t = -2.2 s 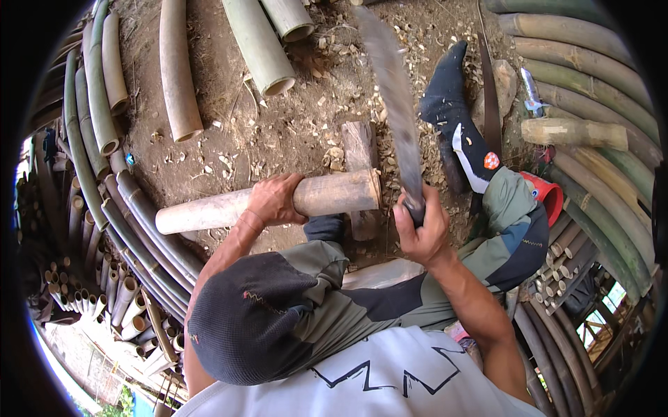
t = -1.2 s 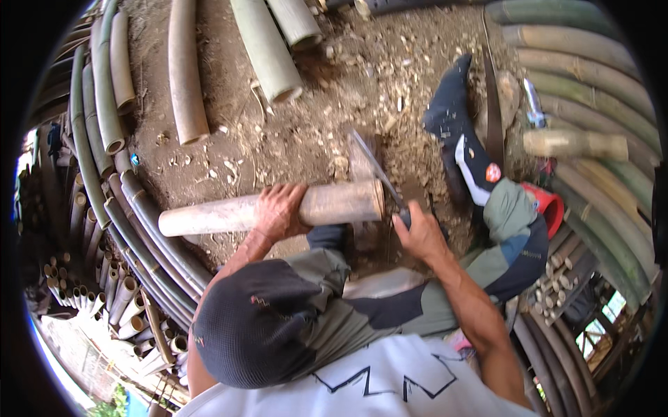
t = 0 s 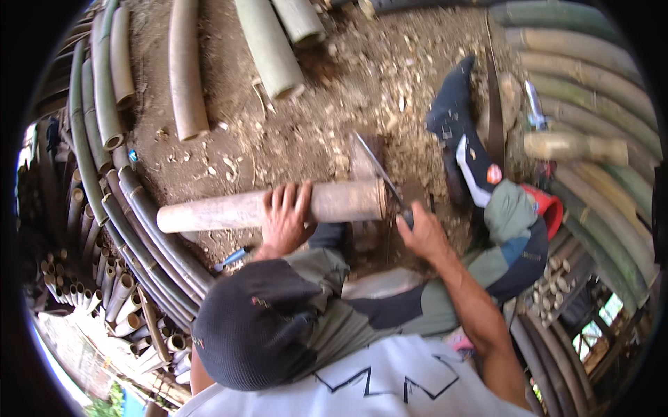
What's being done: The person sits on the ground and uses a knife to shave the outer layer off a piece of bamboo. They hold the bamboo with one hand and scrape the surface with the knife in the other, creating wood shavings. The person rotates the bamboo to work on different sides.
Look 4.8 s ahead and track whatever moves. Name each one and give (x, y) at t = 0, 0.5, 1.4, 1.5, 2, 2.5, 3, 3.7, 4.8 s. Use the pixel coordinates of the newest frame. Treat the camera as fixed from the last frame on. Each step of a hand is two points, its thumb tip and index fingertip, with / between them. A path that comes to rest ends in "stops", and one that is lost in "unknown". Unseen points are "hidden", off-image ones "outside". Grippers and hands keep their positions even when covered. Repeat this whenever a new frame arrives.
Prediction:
machete: (384, 177) (387, 181) (383, 175) (374, 153) (390, 144) (381, 173) (380, 172) (373, 146) (379, 160)
right hand: (394, 216)/(405, 209) (394, 215)/(406, 200) (399, 217)/(408, 208) (393, 218)/(404, 203) (391, 215)/(402, 200) (395, 210)/(406, 204) (395, 213)/(407, 207) (389, 212)/(401, 195) (394, 208)/(405, 200)

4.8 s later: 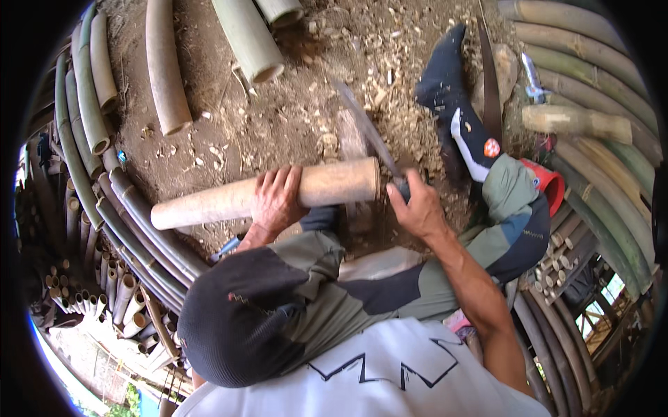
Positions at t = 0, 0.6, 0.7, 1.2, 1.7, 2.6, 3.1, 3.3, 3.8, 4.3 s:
thick tan bamboo tube: (266, 193) (262, 194) (264, 193) (255, 195) (204, 102) (193, 38) stops
machete: (374, 139) (386, 136) (375, 154) (389, 137) (424, 135) (444, 134) (616, 269) (578, 231) hidden hidden
left hand: (301, 201)/(299, 167) (298, 196)/(294, 167) (305, 196)/(296, 167) (265, 205)/(255, 172) (219, 140)/(189, 117) (209, 112)/(159, 131) (224, 113)/(215, 101) (191, 152)/(187, 144) (276, 289)/(269, 282) (284, 287)/(270, 290)
right hand: (390, 189)/(402, 179) (387, 188)/(400, 178) (390, 192)/(401, 185) (401, 189)/(411, 176) (419, 177)/(423, 181) (431, 192)/(435, 191) (568, 310)/(573, 288) (542, 261)/(559, 255) (488, 184)/(499, 183) (478, 165)/(481, 155)

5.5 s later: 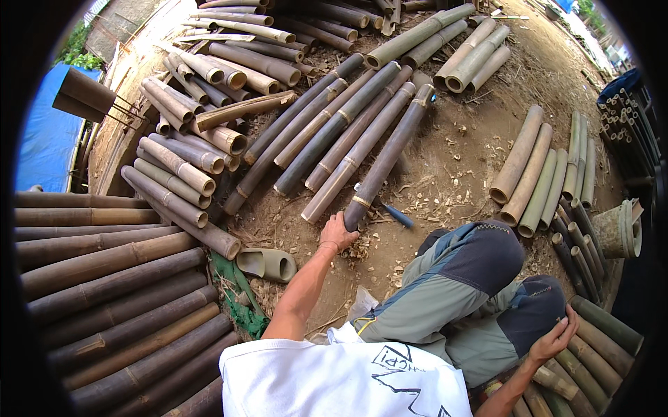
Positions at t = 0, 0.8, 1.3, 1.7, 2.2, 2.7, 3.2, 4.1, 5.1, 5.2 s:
dark purple bamboo pole with pale rings: (391, 154) (481, 146) (487, 139) stops
grey-mauve bamboo pole: (360, 151) (360, 151) (378, 150) (405, 119) (405, 119) (405, 119) (405, 119) (360, 132) (418, 139) (418, 139)
reddish-brown bamboo pole: (358, 128) (358, 128) (358, 128) (362, 126) (375, 140) (444, 149) (477, 123) stops
left hand: (356, 233)/(341, 215) (451, 188)/(440, 166) (334, 238)/(319, 221) (324, 184)/(304, 175) (345, 193)/(362, 199) (402, 242)/(393, 216) (444, 182)/(439, 160) (306, 197)/(272, 190) (346, 217)/(343, 212) (334, 212)/(340, 211)
right hand: (566, 318)/(569, 307) (563, 317)/(562, 307) (573, 315)/(572, 305) (572, 316)/(572, 307) (570, 321)/(569, 313) (566, 325)/(564, 317) (562, 334)/(560, 326) unknown

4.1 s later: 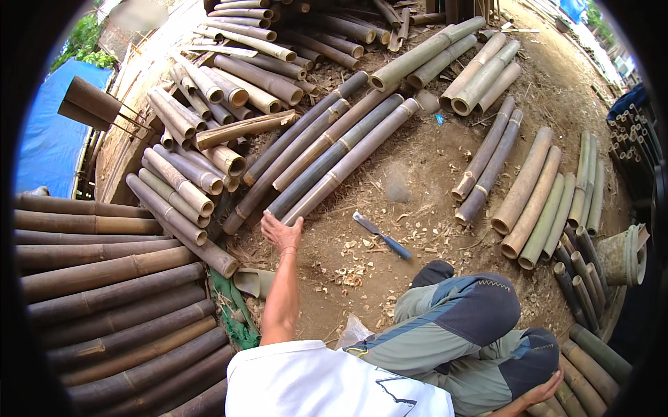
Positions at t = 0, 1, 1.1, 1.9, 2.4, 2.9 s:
grey-mauve bamboo pole: (350, 162) (410, 173) (410, 173) (410, 173) hidden hidden
wooden chopping block: (491, 311) (491, 311) (473, 318) (514, 315) stops
left hand: (299, 219)/(264, 211) (337, 242)/(335, 236) (324, 239)/(331, 236) (472, 241)/(471, 224) (519, 263)/(534, 246) (518, 253)/(533, 237)

